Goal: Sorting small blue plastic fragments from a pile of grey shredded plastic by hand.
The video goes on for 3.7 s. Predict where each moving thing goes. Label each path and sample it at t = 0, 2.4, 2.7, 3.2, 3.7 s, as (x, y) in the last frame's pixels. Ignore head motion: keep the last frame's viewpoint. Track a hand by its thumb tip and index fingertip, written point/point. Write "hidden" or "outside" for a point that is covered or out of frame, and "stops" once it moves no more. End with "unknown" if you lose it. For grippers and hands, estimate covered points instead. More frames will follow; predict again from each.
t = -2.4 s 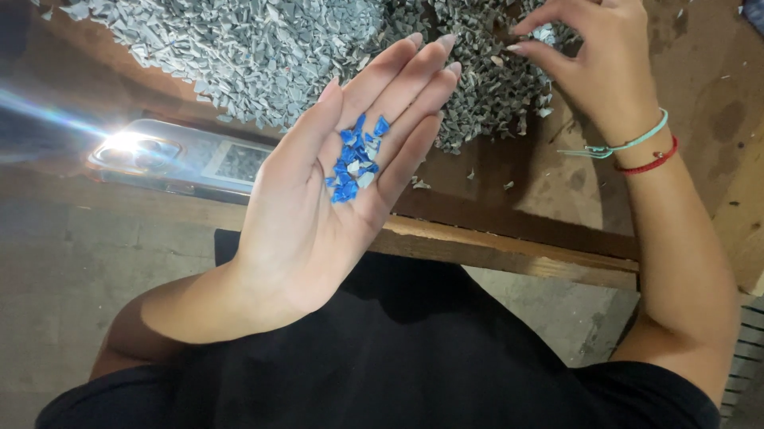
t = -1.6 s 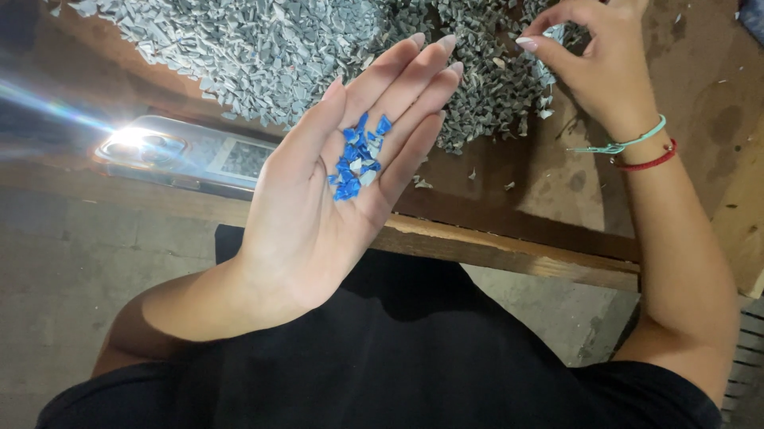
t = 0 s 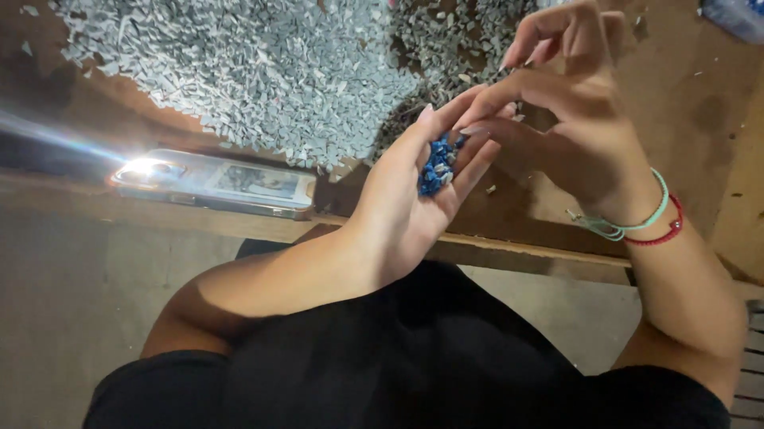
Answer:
smartphone in clear amber case: (215, 184) (215, 184) (215, 184) (236, 206) (230, 178)
right hand: (470, 123)/(470, 117) (582, 173)/(618, 182) (516, 219)/(507, 205) (264, 246)/(237, 194) (268, 215)/(239, 175)

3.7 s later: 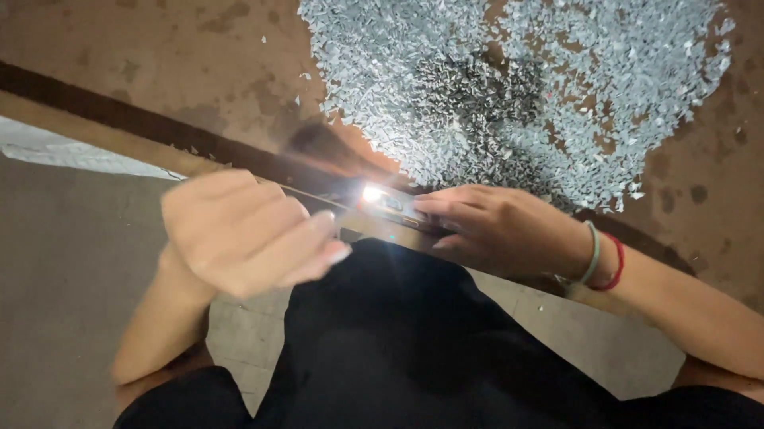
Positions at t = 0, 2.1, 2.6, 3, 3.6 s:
smartphone in clear amber case: (418, 211) (396, 151) (415, 185) (420, 182) (533, 73)
left hand: (344, 244)/(319, 228) (229, 106)/(246, 121) (239, 158)/(266, 163) (259, 148)/(304, 170) (460, 202)/(469, 113)
right hand: (438, 243)/(425, 209) (511, 34)/outside (429, 254)/(423, 215) (453, 222)/(443, 197) (558, 123)/(533, 110)

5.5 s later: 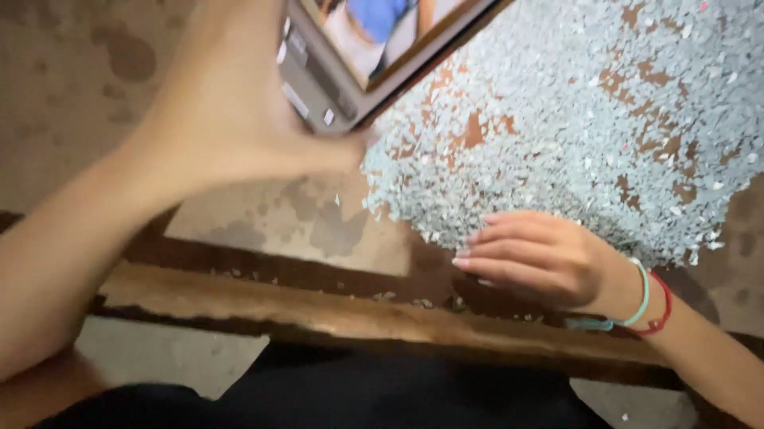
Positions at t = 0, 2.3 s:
smartphone in clear amber case: (388, 30) outside
left hand: (362, 131)/(334, 8) (333, 129)/outside

